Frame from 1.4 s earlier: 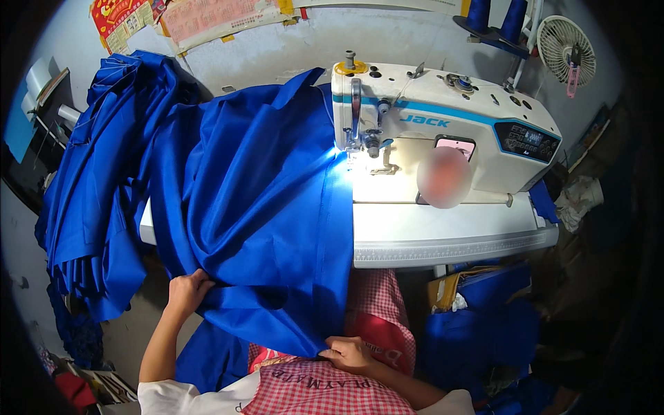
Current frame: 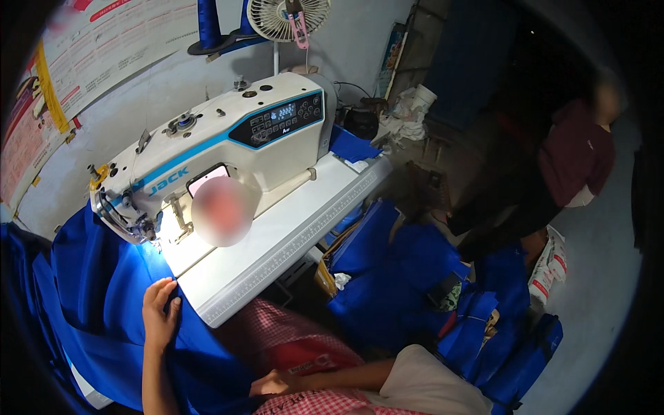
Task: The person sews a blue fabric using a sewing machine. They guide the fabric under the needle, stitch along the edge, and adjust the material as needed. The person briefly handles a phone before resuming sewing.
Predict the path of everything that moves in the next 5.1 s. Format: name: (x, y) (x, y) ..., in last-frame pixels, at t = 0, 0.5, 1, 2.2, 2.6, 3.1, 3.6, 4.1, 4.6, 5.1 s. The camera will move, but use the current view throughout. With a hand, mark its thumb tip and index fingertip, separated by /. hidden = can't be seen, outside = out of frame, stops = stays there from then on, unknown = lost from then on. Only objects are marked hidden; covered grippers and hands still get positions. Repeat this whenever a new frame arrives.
blue fabric panel: (130, 316) (127, 323) (132, 320) (130, 319) (124, 316) (133, 329) (129, 333) (118, 316) (111, 288) (111, 295)
left hand: (175, 301)/(172, 287) (216, 347)/(217, 338) (227, 347)/(222, 341) (184, 293)/(177, 272) (202, 327)/(189, 307) outside (203, 324)/(186, 301) (183, 294)/(173, 276) (159, 256)/(156, 245) (94, 304)/(90, 310)
right hand: (258, 397)/(249, 396) (261, 398)/(250, 398) (273, 398)/(265, 398) (258, 383)/(250, 386) (252, 380)/(243, 383) (252, 387)/(244, 389) (256, 380)/(245, 383) (227, 354)/(216, 358) (195, 315)/(183, 319) (189, 314)/(174, 316)

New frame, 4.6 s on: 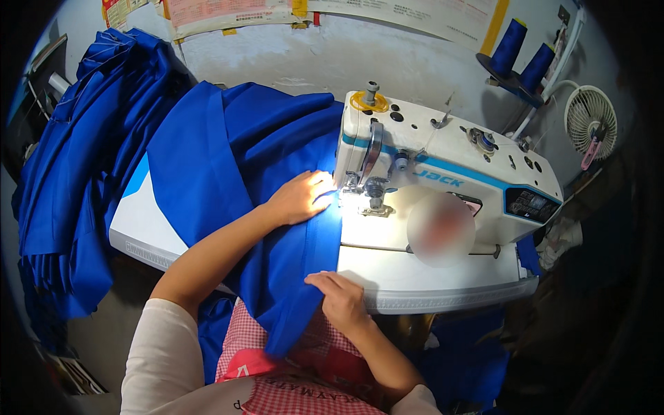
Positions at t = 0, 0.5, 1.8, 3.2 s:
blue fabric panel: (254, 187) (250, 193) (241, 208) (242, 221)
left hand: (328, 201)/(331, 189) (217, 181)/(205, 180) (298, 314)/(300, 309) (305, 344)/(297, 322)
right hand: (324, 284)/(311, 279) (317, 276)/(304, 269) (314, 332)/(305, 327) (326, 291)/(316, 276)

